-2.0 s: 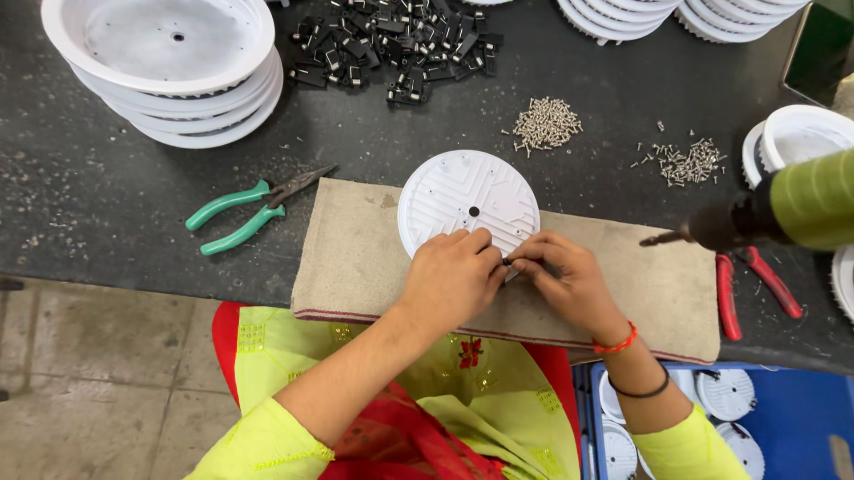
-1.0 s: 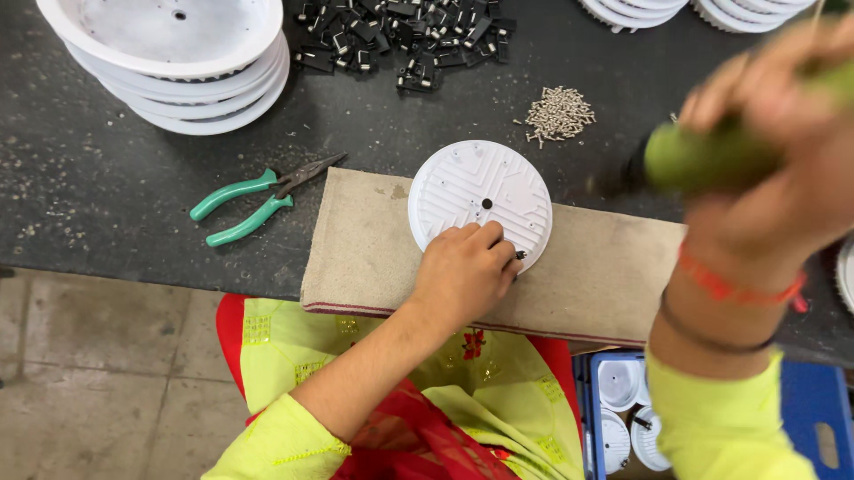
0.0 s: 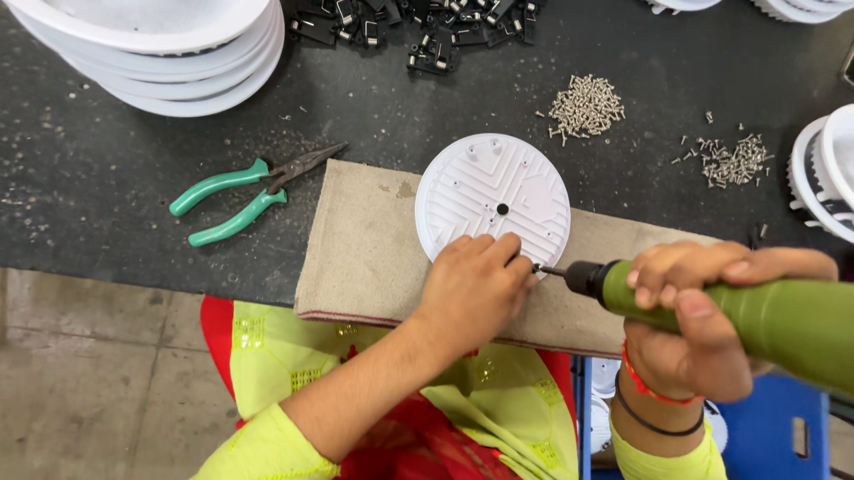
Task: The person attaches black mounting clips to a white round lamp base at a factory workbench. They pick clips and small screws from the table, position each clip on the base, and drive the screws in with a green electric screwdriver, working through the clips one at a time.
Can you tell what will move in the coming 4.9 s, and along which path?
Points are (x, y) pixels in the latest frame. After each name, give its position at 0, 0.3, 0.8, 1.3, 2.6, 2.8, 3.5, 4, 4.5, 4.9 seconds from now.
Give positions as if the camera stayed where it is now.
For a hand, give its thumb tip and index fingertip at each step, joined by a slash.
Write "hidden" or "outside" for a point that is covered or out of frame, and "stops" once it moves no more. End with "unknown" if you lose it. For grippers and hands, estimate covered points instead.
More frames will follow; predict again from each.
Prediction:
green electric screwdriver: (741, 317) (734, 339) (765, 259) (835, 246) (790, 254) (792, 258) (787, 241) (785, 246) (782, 248) (766, 224)
left hand: (528, 285)/(514, 282) (526, 291)/(514, 288) (522, 284)/(508, 277) (514, 102)/(524, 103) (474, 263)/(490, 244) (471, 257)/(496, 240) (488, 261)/(496, 244) (492, 254)/(492, 228) (493, 249)/(492, 217) (493, 266)/(498, 254)
right hand: (707, 302)/(745, 270) (677, 314)/(724, 276) (672, 264)/(704, 241) (835, 267)/outside (688, 285)/(727, 253) (679, 292)/(719, 260) (672, 277)/(712, 241) (684, 279)/(721, 248) (679, 286)/(716, 251) (661, 255)/(698, 222)

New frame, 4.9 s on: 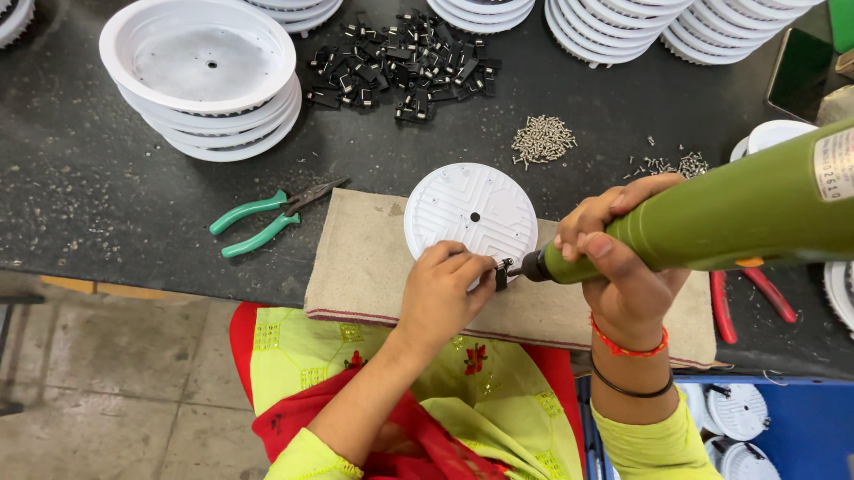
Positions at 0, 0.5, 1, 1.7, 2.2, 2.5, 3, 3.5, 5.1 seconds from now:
green electric screwdriver: (707, 220) (697, 228) (698, 224) (704, 229) (709, 188) (772, 175) (770, 164) (743, 217) (673, 245)
white round lamp base: (471, 225) (471, 225) (471, 225) (471, 225) (470, 224) (490, 279) (462, 219) (474, 227) (472, 232)
black mounting clip: (502, 275) (497, 275) (498, 276) (495, 278) (497, 278) (467, 234) (426, 172) (447, 171) (447, 176)
left hand: (488, 278)/(490, 266) (492, 284)/(485, 259) (494, 287)/(488, 260) (499, 286)/(494, 257) (520, 290)/(501, 255) (513, 318)/(492, 302) (438, 180)/(432, 163) (448, 181)/(447, 167) (455, 196)/(449, 174)
right hand: (598, 238)/(624, 211) (589, 231)/(618, 211) (581, 227)/(608, 210) (568, 236)/(593, 219) (572, 226)/(594, 202) (718, 195)/(735, 174) (667, 195)/(689, 174) (635, 222)/(659, 200) (543, 255)/(570, 228)

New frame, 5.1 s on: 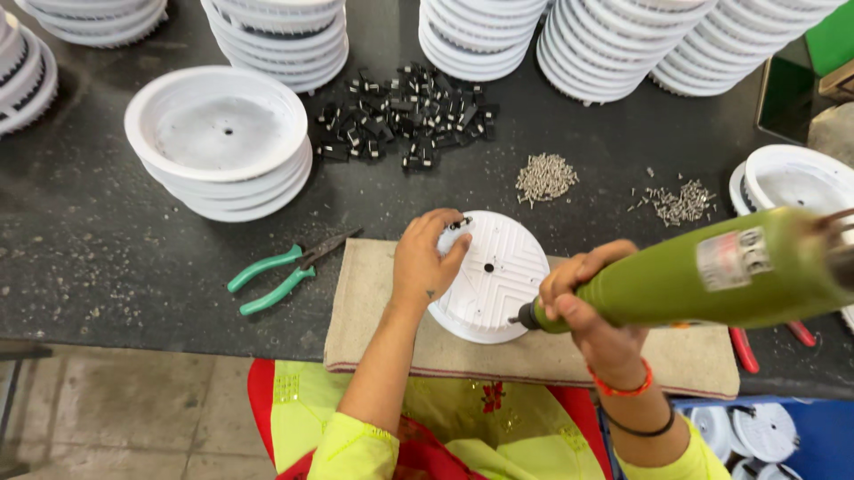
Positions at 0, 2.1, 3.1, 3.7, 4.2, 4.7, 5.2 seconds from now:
green electric screwdriver: (687, 277) (716, 65) stops
left hand: (464, 238)/(458, 217) (460, 229)/(454, 215) (458, 217)/(434, 192) (291, 242)/(307, 199) (444, 259)/(432, 244) (349, 244)/(349, 216) (386, 169)/(381, 146)

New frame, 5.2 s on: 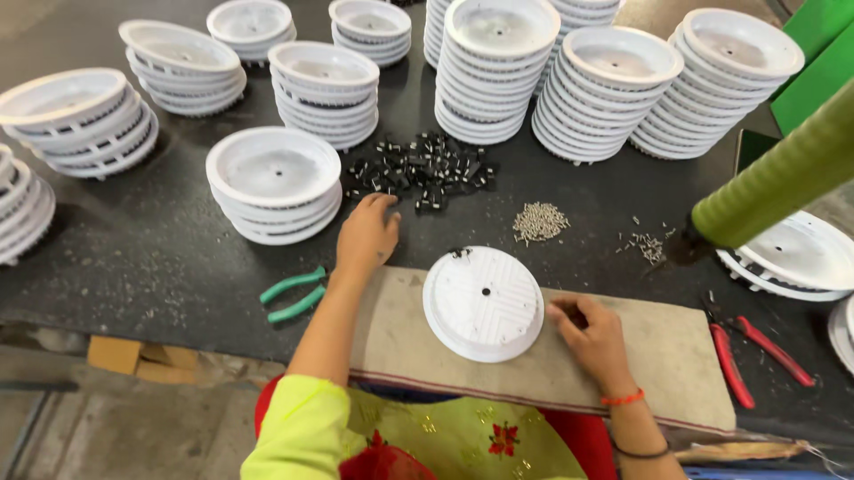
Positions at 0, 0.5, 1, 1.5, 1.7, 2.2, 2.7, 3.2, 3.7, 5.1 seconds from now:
black mounting clip: hidden hidden hidden hidden hidden hidden hidden (497, 410) (513, 388) (501, 375)
left hand: (400, 215)/(397, 197) (423, 221)/(412, 195) (414, 224)/(410, 194) (414, 219)/(406, 195) (415, 218)/(410, 207) (429, 212)/(405, 172) (401, 210)/(400, 187) (509, 419)/(514, 383) (518, 400)/(514, 379) (486, 383)/(487, 375)
right hand: (553, 310)/(557, 301) (557, 316)/(560, 310) (565, 320)/(569, 314) (561, 321)/(565, 317) (563, 316)/(566, 308) (378, 121)/(351, 112) (421, 396)/(415, 349) (523, 424)/(520, 396) (534, 377)/(533, 350) (517, 381)/(514, 371)

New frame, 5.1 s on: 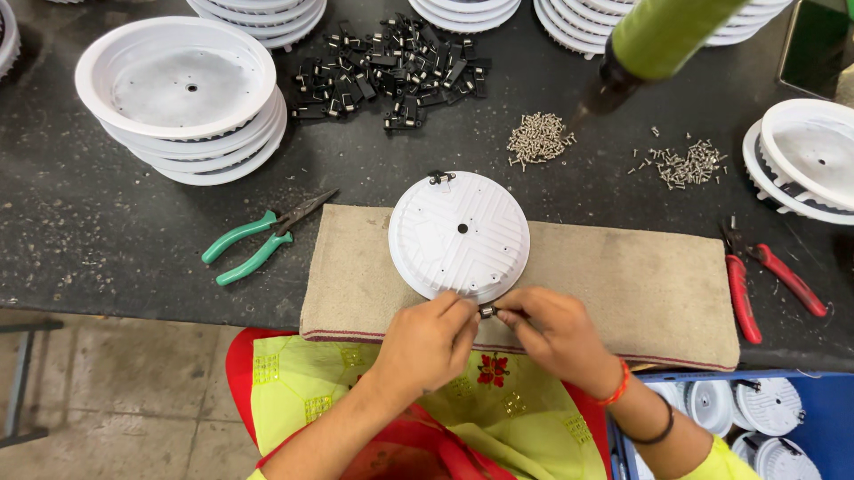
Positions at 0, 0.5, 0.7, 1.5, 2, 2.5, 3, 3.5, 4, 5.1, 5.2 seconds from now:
black mounting clip: (488, 312) (496, 305) (500, 326) (487, 297) (486, 289) stops
left hand: (472, 323)/(473, 313) (469, 300)/(480, 310) (480, 315)/(488, 324) (469, 276)/(466, 260) (474, 275)/(486, 262) (477, 280)/(475, 272) (491, 289)/(478, 285) stops
right hand: (506, 316)/(503, 306) (510, 316)/(499, 316) (516, 327)/(506, 335) (475, 307)/(500, 306) (479, 326)/(473, 289) (492, 307)/(488, 290) (518, 161)/(515, 149) (534, 215)/(526, 206) (517, 282)/(513, 272) (514, 291)/(508, 278) (514, 289)/(509, 277)

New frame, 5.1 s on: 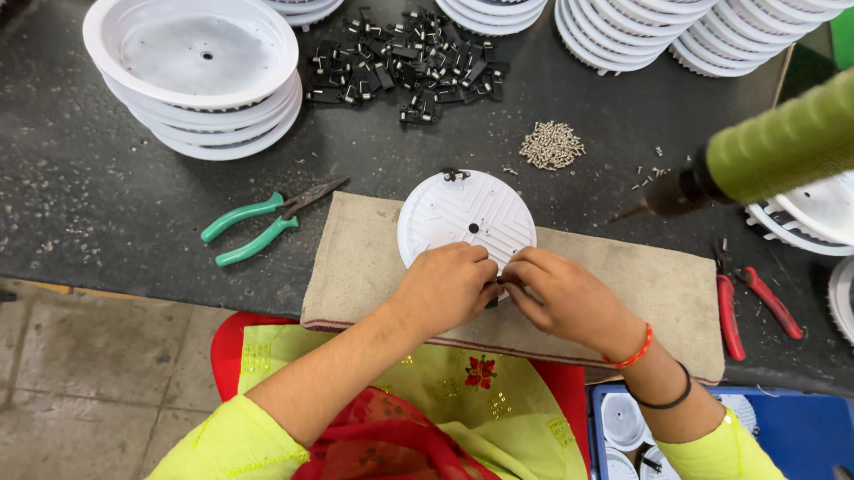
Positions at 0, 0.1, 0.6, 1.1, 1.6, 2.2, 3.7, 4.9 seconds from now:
green electric screwdriver: (774, 147) (774, 147) (774, 147) (774, 147) (697, 108) (666, 263) outside outside
left hand: (497, 292)/(480, 284) (497, 292)/(480, 284) (501, 295)/(486, 284) (502, 294)/(485, 285) (500, 291)/(486, 285) (504, 293)/(492, 286) (470, 81)/(445, 39) (407, 128)/(408, 94)
right hand: (515, 294)/(510, 281) (515, 292)/(511, 280) (518, 288)/(519, 275) (519, 276)/(522, 266) (694, 114)/(712, 90) (649, 254)/(672, 235) outside/(717, 155) (617, 173)/(628, 167)

